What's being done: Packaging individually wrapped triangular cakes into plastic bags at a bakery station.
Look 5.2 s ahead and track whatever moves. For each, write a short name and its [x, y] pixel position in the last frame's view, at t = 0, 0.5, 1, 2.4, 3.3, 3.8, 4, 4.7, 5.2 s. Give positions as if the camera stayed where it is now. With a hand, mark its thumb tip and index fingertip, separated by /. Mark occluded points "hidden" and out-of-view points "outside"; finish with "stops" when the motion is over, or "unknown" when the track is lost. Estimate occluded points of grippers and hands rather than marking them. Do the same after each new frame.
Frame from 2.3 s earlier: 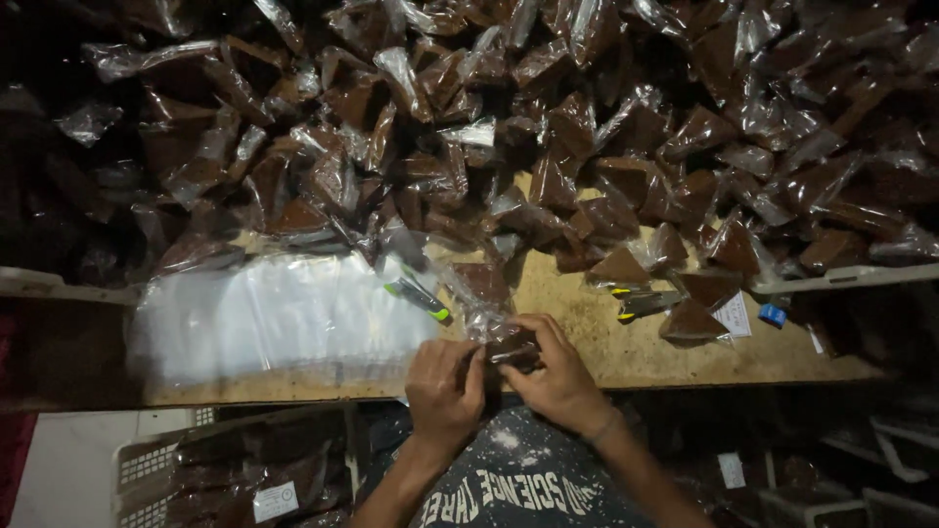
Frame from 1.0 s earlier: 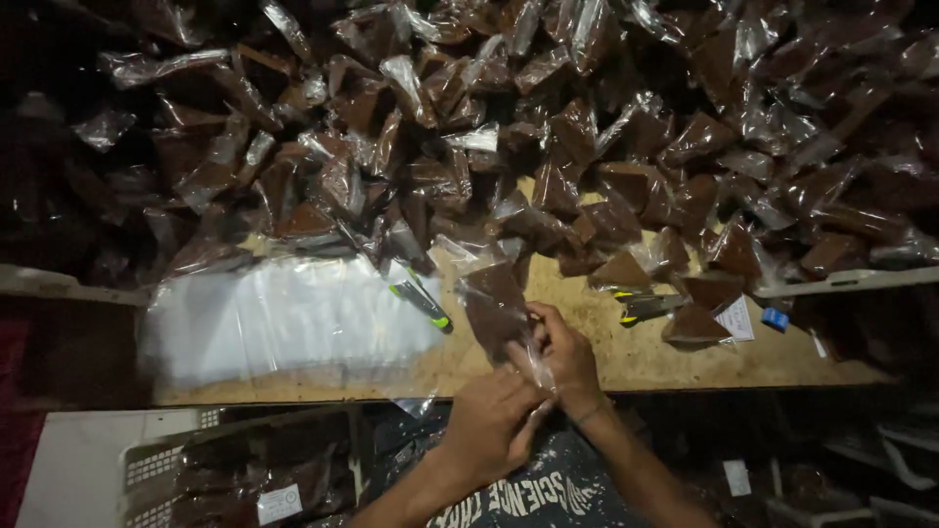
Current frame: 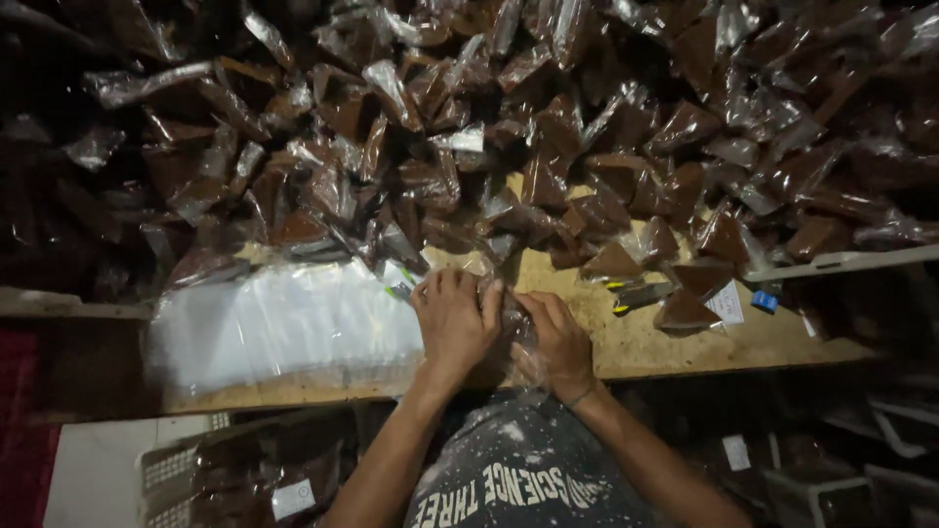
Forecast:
clear plastic bag of cakes: [506, 326] [497, 313] [486, 315] [487, 287] [486, 275] [489, 290] [498, 274] [449, 250] [467, 248]
wrapped triangular cake: hidden hidden hidden hidden hidden hidden hidden [561, 159] [570, 245]
left hand: [501, 286]/[479, 288] [489, 296]/[484, 279] [480, 318]/[478, 310] [111, 352]/[63, 389] [154, 468]/[139, 492] [313, 292]/[291, 265] [502, 306]/[511, 269] [501, 318]/[495, 282] [474, 309]/[502, 271]
right hand: [512, 345]/[516, 298] [522, 345]/[495, 306] [495, 381]/[497, 340] [491, 339]/[511, 281] [495, 319]/[512, 261] [494, 325]/[511, 272] [515, 322]/[502, 256] [565, 175]/[579, 151] [559, 252]/[578, 219]

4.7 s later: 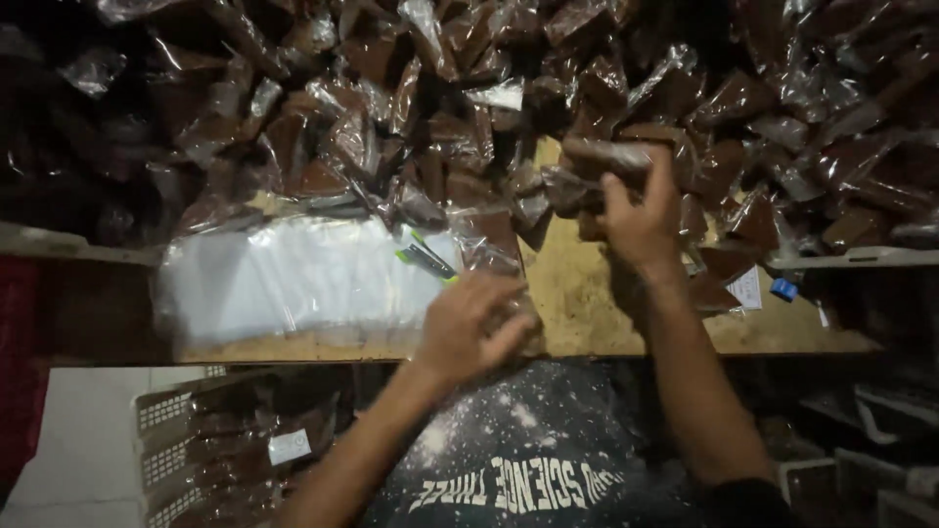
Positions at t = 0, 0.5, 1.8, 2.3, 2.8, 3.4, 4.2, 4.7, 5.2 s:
clear plastic bag of cakes: [490, 257] [507, 254] [507, 241] [507, 241] [507, 241] [507, 241] [500, 262] [514, 267] [515, 268]
wrapped triangular cake: [605, 158] [603, 249] [500, 282] [546, 287] [576, 267] [559, 316] [557, 309] [539, 289] [533, 298]
wrapped triangular cake: hidden [576, 193] [578, 228] [582, 279] [600, 259] [582, 307] hidden hidden hidden
left hand: [530, 321]/[526, 283] [501, 308]/[532, 272] [478, 279]/[506, 268] [539, 313]/[532, 269] [542, 320]/[525, 270] [527, 287]/[537, 294] [560, 319]/[562, 299] [583, 336]/[593, 322] [538, 332]/[528, 274]
right hand: [608, 176]/[625, 152] [591, 255]/[614, 222] [581, 252]/[604, 215] [562, 296]/[577, 255] [582, 284]/[615, 227] [559, 343]/[598, 281] [549, 316]/[542, 295] [559, 325]/[568, 317] [539, 328]/[545, 328]

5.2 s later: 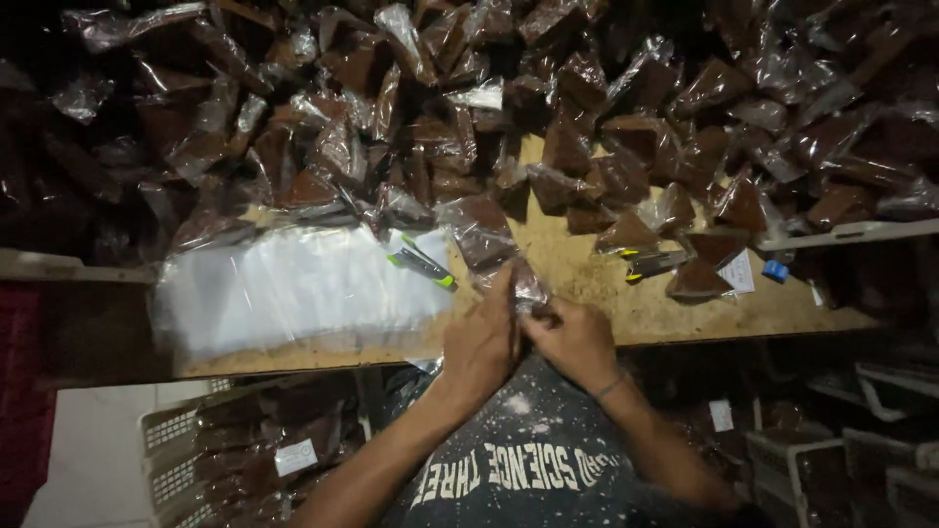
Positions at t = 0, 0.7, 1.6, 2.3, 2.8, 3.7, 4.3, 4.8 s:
clear plastic bag of cakes: [496, 258] [508, 260] [502, 255] [491, 238] stops
wrapped triangular cake: [588, 219] [588, 219] [578, 214] [511, 292] [476, 279] [503, 304] [497, 307] [523, 304]
wrapped triangular cake: [553, 188] [553, 188] [553, 188] [541, 191] [549, 191] [525, 283] [516, 302] [539, 300]
left hand: [526, 321]/[514, 265] [544, 354]/[546, 336] [488, 300]/[475, 289] [521, 290]/[510, 264] [447, 263]/[467, 250] [480, 291]/[509, 255] [462, 264]/[516, 254] [481, 278]/[511, 238]
right hand: [529, 318]/[536, 318] [527, 301]/[549, 269] [558, 226]/[568, 185] [543, 215]/[526, 193] [551, 225]/[561, 187] [529, 305]/[519, 250] [507, 343]/[541, 297] [516, 337]/[544, 284]

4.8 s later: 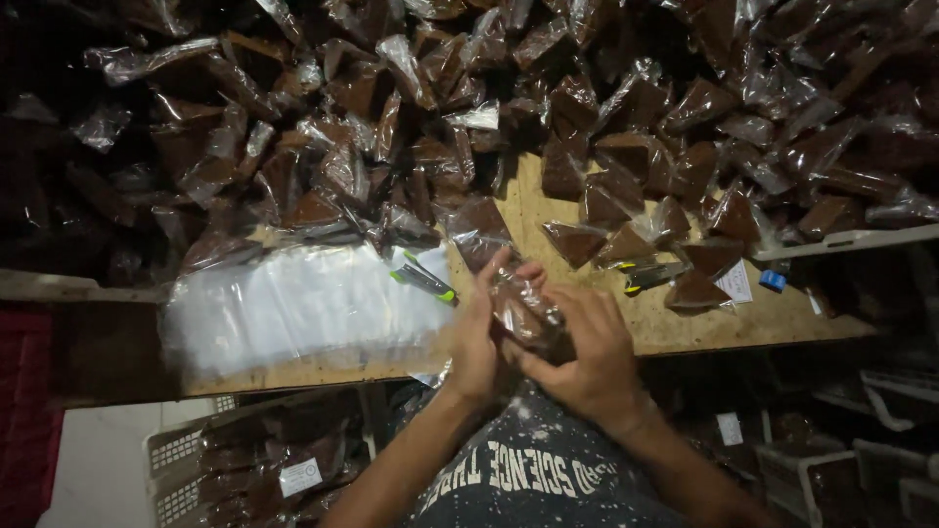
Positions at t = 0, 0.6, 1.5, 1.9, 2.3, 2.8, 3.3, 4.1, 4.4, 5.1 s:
clear plastic bag of cakes: [481, 241] [517, 246] [516, 261] [505, 256] [503, 263] [495, 251] [487, 257] [510, 247] [501, 245] [538, 222]
wrapped triangular cake: [521, 315] [573, 319] [549, 326] [537, 320] [530, 311] hidden hidden hidden hidden hidden
wrapped triangular cake: [537, 312] [590, 317] [563, 332] hidden hidden hidden hidden hidden hidden hidden
left hand: [480, 290]/[509, 253] [509, 293]/[512, 246] [530, 353]/[522, 297] [523, 347]/[519, 300] [503, 318]/[499, 301] [524, 317]/[506, 311] [555, 353]/[548, 354] [562, 364]/[572, 363] [530, 338]/[525, 346] [532, 321]/[530, 286]
right hand: [516, 349]/[541, 296] [587, 344]/[599, 304] [553, 338]/[550, 307] [532, 332]/[529, 310] [526, 331]/[554, 293] [530, 327]/[524, 316] [531, 326]/[541, 293] [545, 298]/[541, 269] [522, 304]/[514, 281] [557, 343]/[542, 305]

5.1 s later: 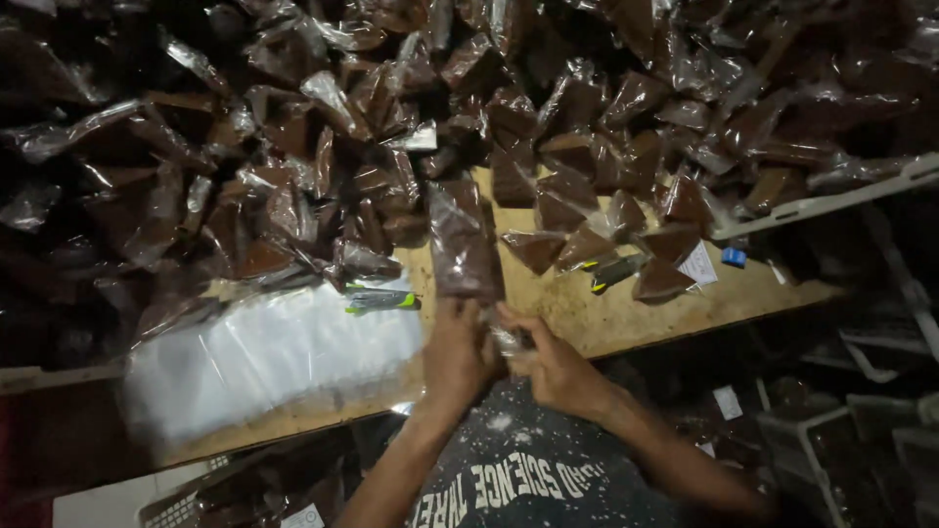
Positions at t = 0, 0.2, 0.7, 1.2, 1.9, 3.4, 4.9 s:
clear plastic bag of cakes: [464, 249] [454, 242] [472, 251] [465, 237] [464, 246] [482, 268] [481, 269]
small white paper label: hidden hidden [698, 263] [729, 253] [521, 354] [509, 324] [512, 321]
left hand: [494, 338]/[487, 302] [456, 338]/[448, 294] [499, 343]/[501, 317] [479, 317]/[487, 295] [506, 355]/[502, 349] [545, 388]/[540, 382] [552, 382]/[549, 369]
right hand: [521, 357]/[499, 321] [660, 298]/[657, 278] [680, 273]/[710, 269] [762, 275]/[757, 264] [535, 361]/[537, 361] [517, 327]/[529, 329] [513, 306]/[542, 281]

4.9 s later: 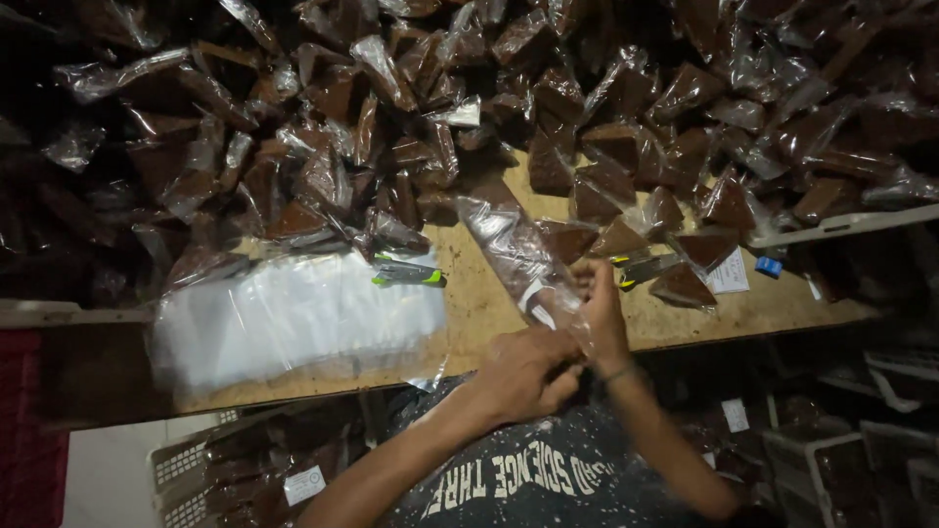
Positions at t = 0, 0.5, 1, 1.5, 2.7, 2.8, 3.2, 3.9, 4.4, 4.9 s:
clear plastic bag of cakes: [516, 252] [511, 256] [531, 277] [508, 250] [508, 257] [504, 254] [519, 256] stops
small white paper label: [540, 308] [550, 316] [561, 325] hidden [541, 313] [532, 312] [558, 291] [537, 297] [539, 305] [534, 297]
left hand: [581, 372]/[578, 359] [554, 307]/[550, 307] [525, 279]/[511, 225] [574, 354]/[570, 310] [545, 357]/[542, 339] [555, 367]/[551, 352] [577, 375]/[576, 367] [525, 282]/[522, 244] [519, 280]/[520, 244] [519, 282]/[514, 238]
right hand: [544, 293]/[575, 271] [541, 297]/[552, 252] [546, 312]/[555, 265] [543, 312]/[548, 273] [536, 310]/[554, 298] [533, 305]/[552, 289] [537, 290]/[562, 258] [526, 277]/[550, 268] [529, 294]/[546, 266] [535, 286]/[544, 265]

